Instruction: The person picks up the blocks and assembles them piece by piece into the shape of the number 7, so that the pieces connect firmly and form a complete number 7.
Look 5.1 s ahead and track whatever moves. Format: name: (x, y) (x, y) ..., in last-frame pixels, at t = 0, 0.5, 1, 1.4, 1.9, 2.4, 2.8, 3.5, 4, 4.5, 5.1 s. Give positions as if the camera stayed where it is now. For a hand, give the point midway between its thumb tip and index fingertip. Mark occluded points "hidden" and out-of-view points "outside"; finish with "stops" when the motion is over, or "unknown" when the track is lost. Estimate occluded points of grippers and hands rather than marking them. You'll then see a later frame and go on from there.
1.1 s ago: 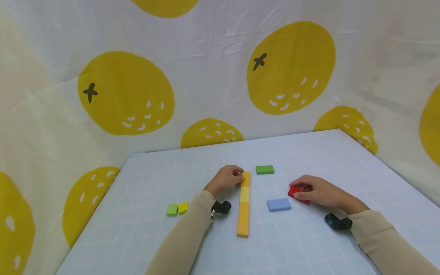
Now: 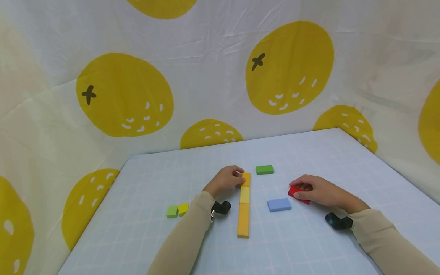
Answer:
red rectangular block: (299, 196) (299, 196) (299, 196) (299, 196) (299, 195) (299, 195) (300, 194) (300, 190) (289, 182) (279, 173) (270, 167)
left hand: (244, 178) (245, 178) (244, 178) (244, 178) (241, 177) (231, 181) (216, 185) (187, 190) (177, 199) (182, 200) (181, 200)
right hand: (293, 193) (293, 191) (293, 192) (293, 192) (293, 192) (292, 192) (293, 190) (294, 183) (286, 175) (278, 167) (270, 161)

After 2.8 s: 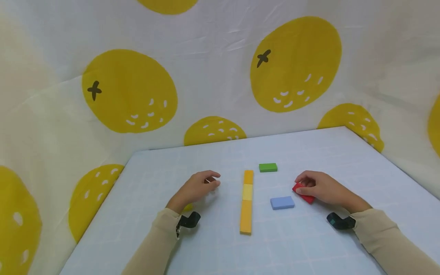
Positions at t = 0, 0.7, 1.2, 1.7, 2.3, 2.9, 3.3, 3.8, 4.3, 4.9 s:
red rectangular block: (303, 192) (303, 188) (293, 181) (283, 171) (273, 165) (271, 163) (267, 161) (258, 160) (253, 158) (251, 158)
left hand: (219, 182) (190, 187) (181, 196) (185, 197) (185, 197) (184, 205) stops
right hand: (296, 188) (298, 181) (289, 173) (282, 165) (274, 159) (272, 157) (268, 155) (260, 154) (256, 152) (252, 152)

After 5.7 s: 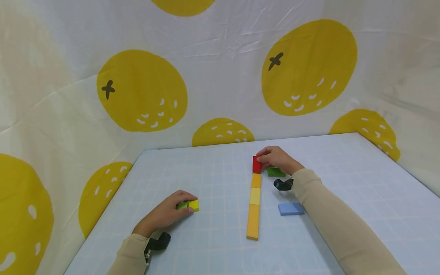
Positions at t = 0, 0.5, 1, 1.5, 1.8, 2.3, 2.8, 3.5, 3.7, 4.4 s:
right hand: (258, 158) (258, 161) (259, 162) (259, 163) (258, 163) (259, 164) (259, 164) (271, 155) (279, 155) (294, 168)

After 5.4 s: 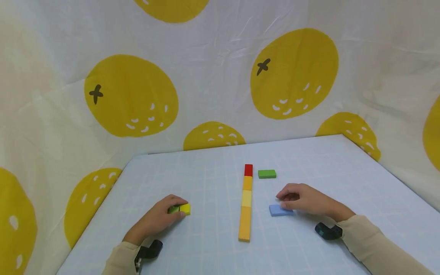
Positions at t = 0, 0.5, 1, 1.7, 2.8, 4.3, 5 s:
light blue rectangular block: (281, 209) (281, 209) (281, 209) (281, 207) (277, 191) (264, 164) (256, 162)
right hand: (280, 203) (281, 209) (281, 211) (281, 207) (276, 190) (265, 161) (257, 160)

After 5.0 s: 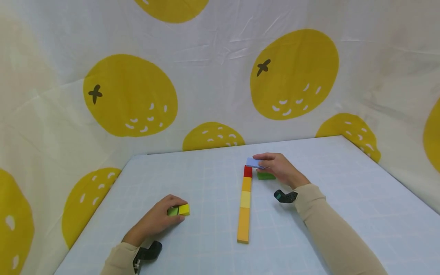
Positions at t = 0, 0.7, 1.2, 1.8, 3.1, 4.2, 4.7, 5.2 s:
light blue rectangular block: (256, 163) (255, 160) (253, 157) (251, 157) (246, 161) stops

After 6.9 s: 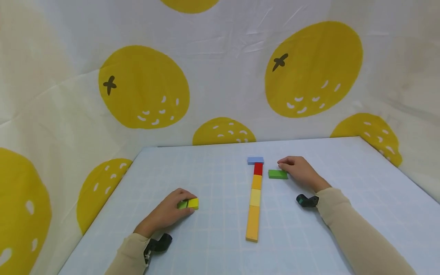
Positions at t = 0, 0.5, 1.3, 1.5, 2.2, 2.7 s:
small yellow square block: (193, 203) (192, 199) (202, 184) (207, 182) (220, 175) (229, 167)
left hand: (194, 206) (192, 202) (202, 186) (208, 184) (222, 177) (230, 170)
right hand: (279, 166) (279, 173) stops

